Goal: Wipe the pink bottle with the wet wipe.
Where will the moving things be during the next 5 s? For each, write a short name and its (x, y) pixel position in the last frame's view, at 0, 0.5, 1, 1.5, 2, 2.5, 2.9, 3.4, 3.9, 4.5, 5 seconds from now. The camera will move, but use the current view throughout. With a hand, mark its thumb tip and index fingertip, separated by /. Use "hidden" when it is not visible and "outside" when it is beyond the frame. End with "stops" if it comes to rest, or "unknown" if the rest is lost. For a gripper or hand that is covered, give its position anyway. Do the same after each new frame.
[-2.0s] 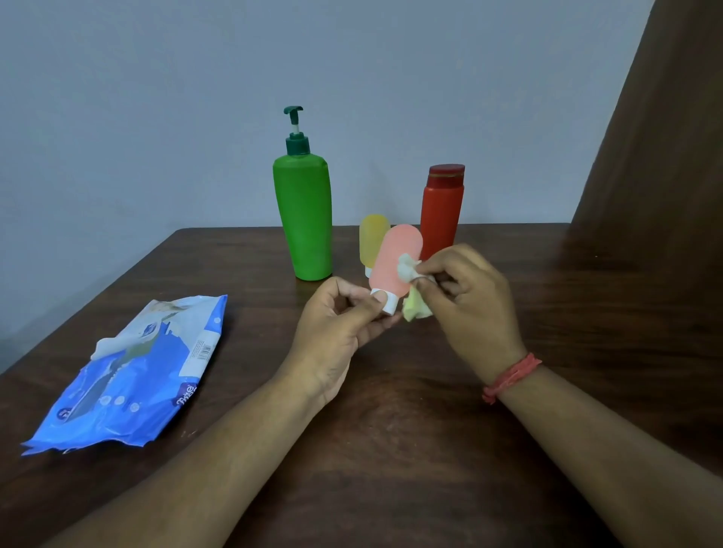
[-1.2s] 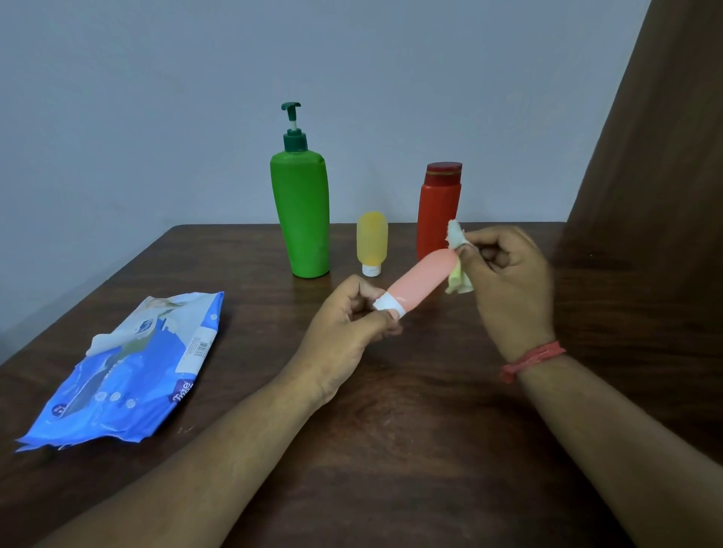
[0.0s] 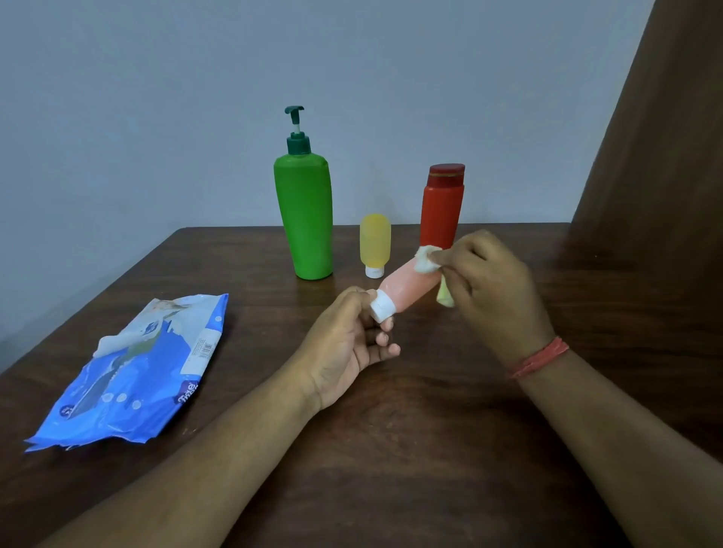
pink bottle with white cap: (407, 285) (404, 288) (403, 285) (392, 266) (388, 254) (389, 268) (395, 273) (401, 283) (414, 295) (386, 273) (412, 289)
white wet wipe: (434, 269) (429, 268) (434, 262) (390, 288) (388, 289) (396, 291) (412, 279) (417, 281) (439, 269) (401, 309) (439, 273)
left hand: (378, 294)/(387, 301) (375, 295)/(386, 299) (372, 294)/(389, 297) (362, 286)/(392, 291) (379, 283)/(401, 286) (388, 300)/(405, 304) (387, 304)/(407, 301) (392, 313)/(411, 311) (398, 324)/(410, 333) (380, 306)/(401, 303) (400, 320)/(406, 328)
right hand: (450, 268)/(437, 254) (442, 278)/(431, 261) (448, 270)/(435, 254) (416, 309)/(392, 287) (411, 299)/(389, 284) (407, 294)/(402, 285) (422, 283)/(416, 277) (427, 283)/(423, 277) (446, 268)/(444, 260) (407, 314)/(405, 309) (440, 267)/(441, 264)

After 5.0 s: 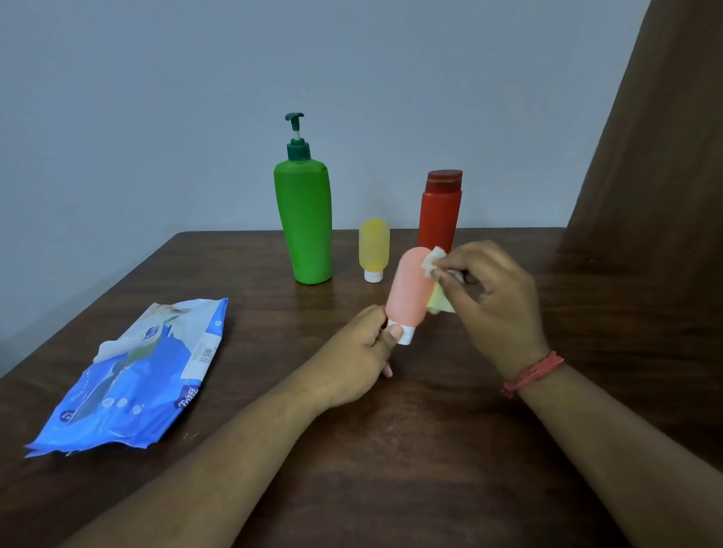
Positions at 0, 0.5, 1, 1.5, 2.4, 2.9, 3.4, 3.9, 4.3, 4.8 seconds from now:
pink bottle with white cap: (411, 293) (414, 294) (401, 284) (400, 282) (407, 283) (383, 269) (362, 260) (349, 283) (359, 279) (384, 280)
white wet wipe: (437, 277) (444, 265) (425, 283) (402, 298) (441, 283) (412, 332) (399, 315) (395, 294) (394, 303) (430, 292)
left hand: (400, 323)/(405, 332) (398, 320)/(395, 331) (395, 313)/(409, 312) (393, 312)/(400, 320) (394, 313)/(411, 310) (382, 302)/(406, 306) (381, 293)/(392, 297) (376, 287)/(394, 289) (398, 309)/(401, 302) (374, 312)/(348, 300)
right hand: (439, 271)/(440, 268) (450, 265)/(448, 258) (428, 282)/(426, 276) (410, 299)/(406, 291) (438, 262)/(437, 255) (399, 310)/(406, 305) (396, 300)/(399, 299) (406, 288)/(400, 291) (403, 299)/(395, 296) (433, 275)/(430, 267)

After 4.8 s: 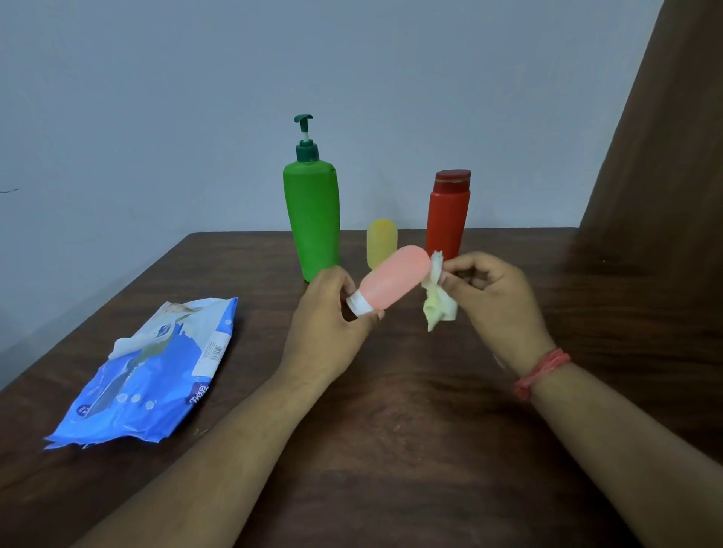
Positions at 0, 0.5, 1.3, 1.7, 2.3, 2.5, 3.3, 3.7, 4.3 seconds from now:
pink bottle with white cap: (391, 280) (400, 283) (412, 304) (423, 294) (395, 267) (383, 260) (508, 255) (517, 253) (503, 246)
white wet wipe: (437, 293) (426, 287) (416, 290) (462, 288) (414, 299) (479, 257) (618, 259) (614, 265) (610, 267)
left hand: (381, 312)/(355, 300) (390, 313)/(365, 303) (389, 325)/(386, 313) (390, 324)/(384, 312) (393, 299)/(377, 302) (381, 293)/(390, 297) (515, 283)/(492, 269) (530, 277)/(493, 262) (519, 269)/(482, 254)
right hand: (441, 276)/(437, 267) (429, 294)/(423, 282) (427, 295)/(419, 293) (462, 275)/(456, 273) (416, 290)/(417, 285) (486, 244)/(495, 239) (628, 258)/(641, 258) (626, 265)/(641, 265) (618, 266)/(634, 267)

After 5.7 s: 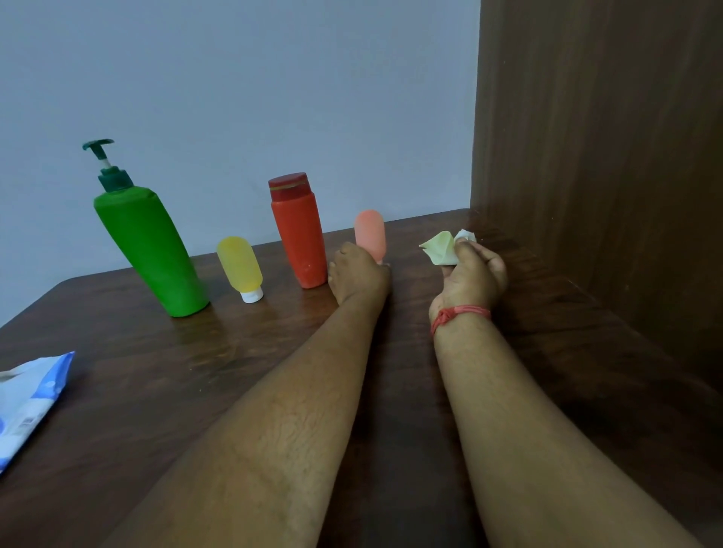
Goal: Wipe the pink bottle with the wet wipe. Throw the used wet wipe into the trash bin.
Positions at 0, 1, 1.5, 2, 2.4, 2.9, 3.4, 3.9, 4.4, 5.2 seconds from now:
white wet wipe: (445, 246) (260, 352) (198, 339) (185, 308) (103, 357) outside outside outside outside outside
left hand: (385, 263)/(349, 253) (207, 362)/(218, 359) (181, 334)/(180, 343) (183, 293)/(185, 291) (63, 335)/(56, 335) outside outside outside outside (27, 545)/(25, 547)
right hand: (452, 243)/(464, 242) (263, 329)/(268, 330) (209, 305)/(216, 328) (198, 274)/(201, 285) (151, 320)/(141, 324) outside outside outside outside outside/(83, 543)

